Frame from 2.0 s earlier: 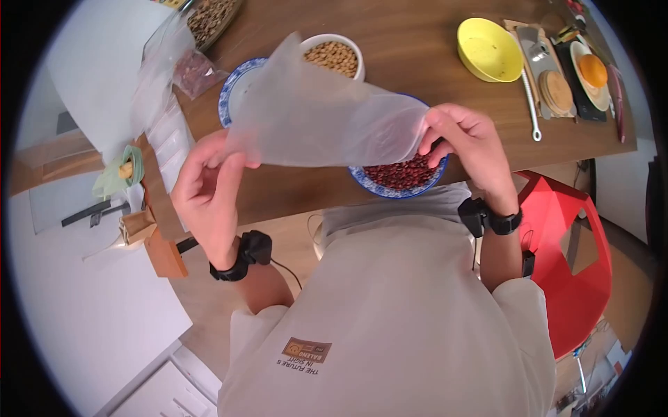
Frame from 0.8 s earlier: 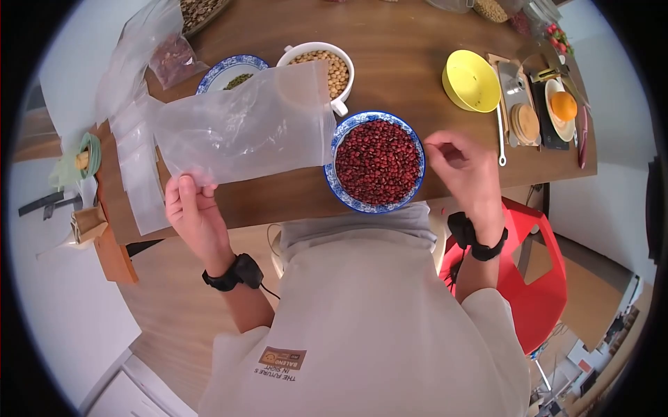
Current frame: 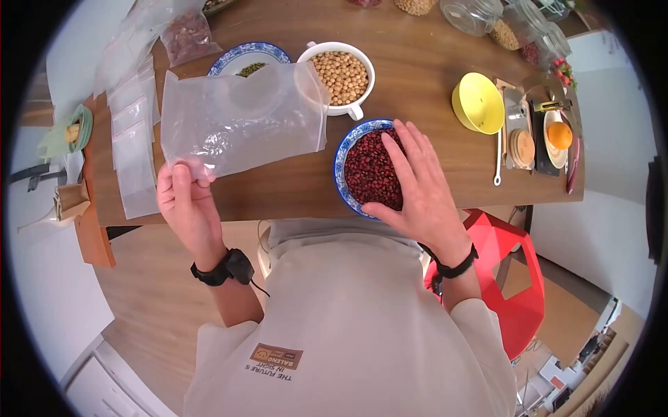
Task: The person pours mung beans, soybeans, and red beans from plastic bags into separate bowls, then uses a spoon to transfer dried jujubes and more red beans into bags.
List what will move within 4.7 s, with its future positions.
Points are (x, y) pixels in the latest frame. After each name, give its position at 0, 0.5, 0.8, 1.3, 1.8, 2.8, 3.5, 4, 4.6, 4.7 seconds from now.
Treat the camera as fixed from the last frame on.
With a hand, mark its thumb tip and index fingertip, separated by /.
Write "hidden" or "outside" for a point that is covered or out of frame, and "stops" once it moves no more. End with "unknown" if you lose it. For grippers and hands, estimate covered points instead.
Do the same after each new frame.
clear zip bag: (243, 119) (226, 134) (236, 131) (242, 130) (482, 157) (487, 183) (485, 220) (451, 230) (423, 176) (412, 164)
blue patterned bowl of red beans: (380, 168) (380, 169) (381, 168) (386, 182) stops
left hand: (175, 167)/(186, 164) (169, 179)/(178, 172) (171, 181)/(179, 168) (175, 182)/(182, 163) (257, 181)/(253, 177) (261, 146)/(252, 99) (268, 120)/(274, 108) (288, 111)/(289, 106) (298, 119)/(314, 135) (291, 118)/(309, 132)
right hand: (367, 206)/(386, 137) (352, 185)/(359, 130) (345, 181)/(350, 131) (381, 160)/(392, 117) (431, 149)/(432, 102) (430, 165)/(422, 155) (436, 166)/(430, 155) (464, 141)/(449, 136) (475, 128)/(461, 117) (465, 129)/(452, 119)

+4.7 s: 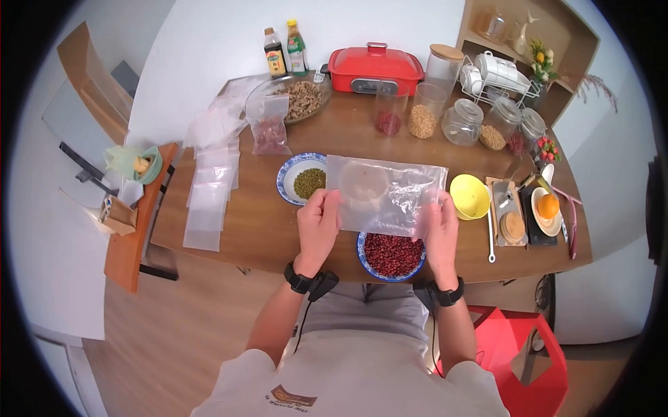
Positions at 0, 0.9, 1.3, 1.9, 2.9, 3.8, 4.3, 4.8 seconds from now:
clear zip bag: (384, 197) (388, 221) (391, 240) (206, 228) (199, 208) (193, 213) stops
blue patterned bowl of red beans: (392, 250) (392, 250) (392, 250) (392, 250) (392, 250) (413, 229) (421, 196) (422, 190)
left hand: (334, 192)/(343, 204) (339, 192)/(350, 197) (336, 209)/(344, 213) (171, 228)/(170, 227) (221, 211)/(211, 188) (394, 241)/(399, 233) (409, 208)/(413, 203) (408, 202)/(412, 198)
right hand: (433, 198)/(427, 196) (437, 202)/(429, 206) (432, 218)/(428, 220) (467, 227)/(456, 229) (454, 235)/(445, 237) (470, 241)/(464, 236) (486, 210)/(484, 205) (489, 215)/(480, 211)

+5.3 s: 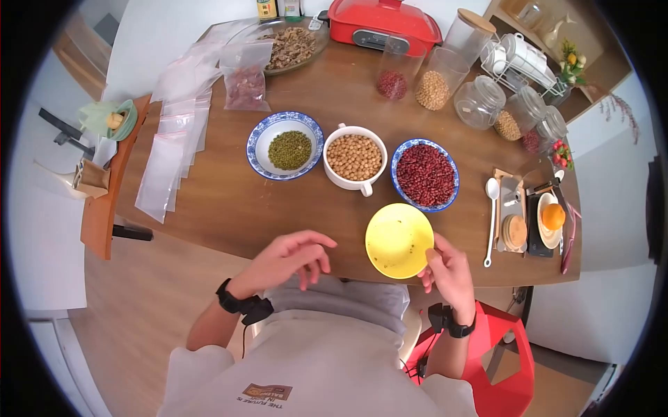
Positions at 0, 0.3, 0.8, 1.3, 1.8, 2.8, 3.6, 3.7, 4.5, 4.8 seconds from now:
yellow bowl: (400, 241) (384, 237) stops
clear zip bag for jujubes: (246, 78) (246, 78) (247, 79) (225, 77) (197, 195) (302, 251) (306, 245) (305, 245) (303, 252) (305, 253)
left hand: (319, 249)/(333, 248) (269, 208)/(284, 208) (237, 46)/(244, 30) (206, 60)/(202, 59) (157, 154)/(163, 162) (320, 267)/(327, 266) (325, 267)/(328, 265) (324, 264)/(328, 264) (324, 261)/(318, 268) (319, 259)/(311, 267)
right hand: (431, 250)/(422, 233) (418, 244)/(413, 231) (454, 271)/(448, 257) (454, 269)/(446, 258) (409, 274)/(399, 264) (335, 268)/(336, 259) (338, 263)/(334, 264) (336, 265)/(334, 264) (329, 277)/(340, 274) (343, 276)/(360, 276)

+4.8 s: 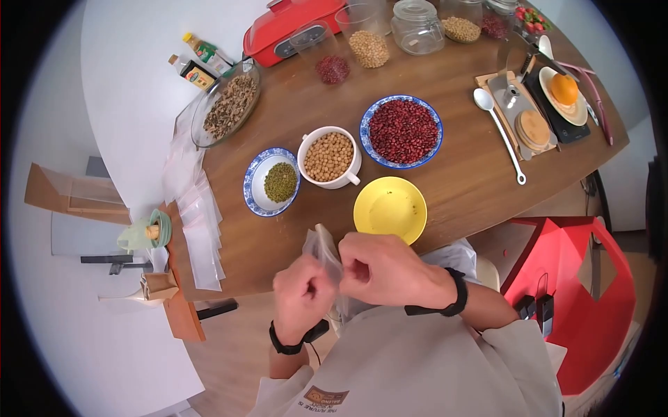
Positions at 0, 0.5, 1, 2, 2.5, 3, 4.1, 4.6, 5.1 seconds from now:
clear zip bag for jujubes: (328, 263) (322, 263) (314, 260) (321, 221) (320, 221) (338, 226) (343, 216) (327, 217) (344, 208)
left hand: (322, 267)/(317, 277) (294, 262)/(290, 274) (287, 263)/(283, 275) (349, 283)/(330, 245) (345, 254)/(322, 230) (308, 258)/(301, 241) (275, 232)/(282, 237) (256, 230)/(266, 233) (273, 216)/(291, 209)
right hand: (344, 274)/(360, 268) (345, 265)/(361, 260) (330, 296)/(336, 284) (307, 270)/(291, 252) (323, 218)/(316, 205) (396, 192)/(388, 198) (407, 197)/(399, 199) (397, 196)/(391, 204) (418, 184)/(411, 191)

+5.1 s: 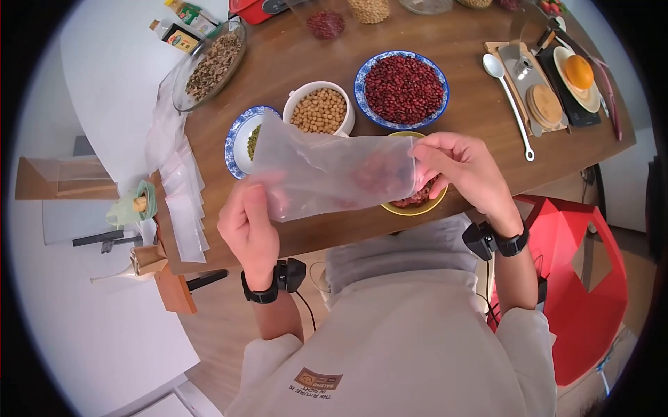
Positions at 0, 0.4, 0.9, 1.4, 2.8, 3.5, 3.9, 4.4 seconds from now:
yellow bowl: (409, 174) (409, 174) (387, 188) (377, 190) stops
clear zip bag for jujubes: (334, 172) (331, 169) (327, 149) (332, 140) (312, 119) (236, 215) (265, 218) (284, 222)
left hand: (250, 183)/(272, 174) (319, 212)/(293, 167) (364, 202)/(344, 157) (347, 189)/(350, 162) (308, 185)/(306, 158) (218, 243)/(226, 230) (254, 250)/(260, 242) (282, 266)/(293, 270)
right hand: (422, 148)/(413, 156) (440, 154)/(436, 144) (412, 175)/(407, 161) (403, 169)/(398, 151) (401, 145)/(397, 134) (381, 174)/(378, 158) (408, 168)/(407, 157) (420, 180)/(418, 156)

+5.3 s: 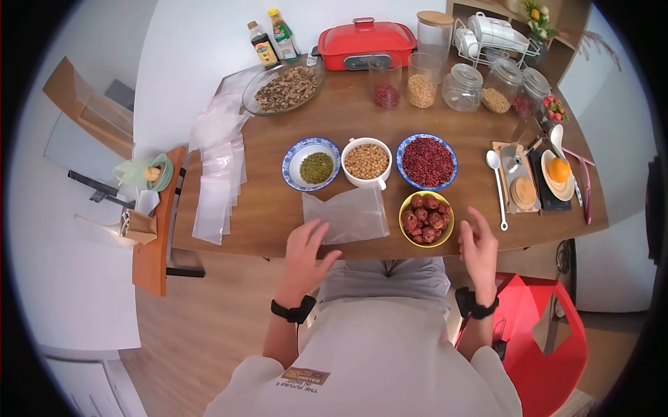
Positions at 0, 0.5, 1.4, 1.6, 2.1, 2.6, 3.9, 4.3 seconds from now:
clear zip bag for jujubes: (347, 216) (345, 215) (334, 228) stops
long white spoon: (499, 189) (499, 189) (499, 189) (499, 189) (499, 189) (495, 190) (507, 230) (489, 235)
left hand: (336, 253)/(326, 224) (304, 202)/(303, 196) (296, 205)/(294, 202) (292, 207)/(286, 194) (347, 243)/(332, 205) (342, 244)/(327, 204) (312, 219)/(308, 204) (312, 221)/(309, 206)
right hand: (462, 226)/(465, 212) (370, 250)/(379, 214) (369, 242)/(368, 219) (403, 233)/(400, 217) (502, 214)/(508, 205) (498, 220)/(500, 216) (502, 219)/(498, 221) (487, 223)/(481, 224)

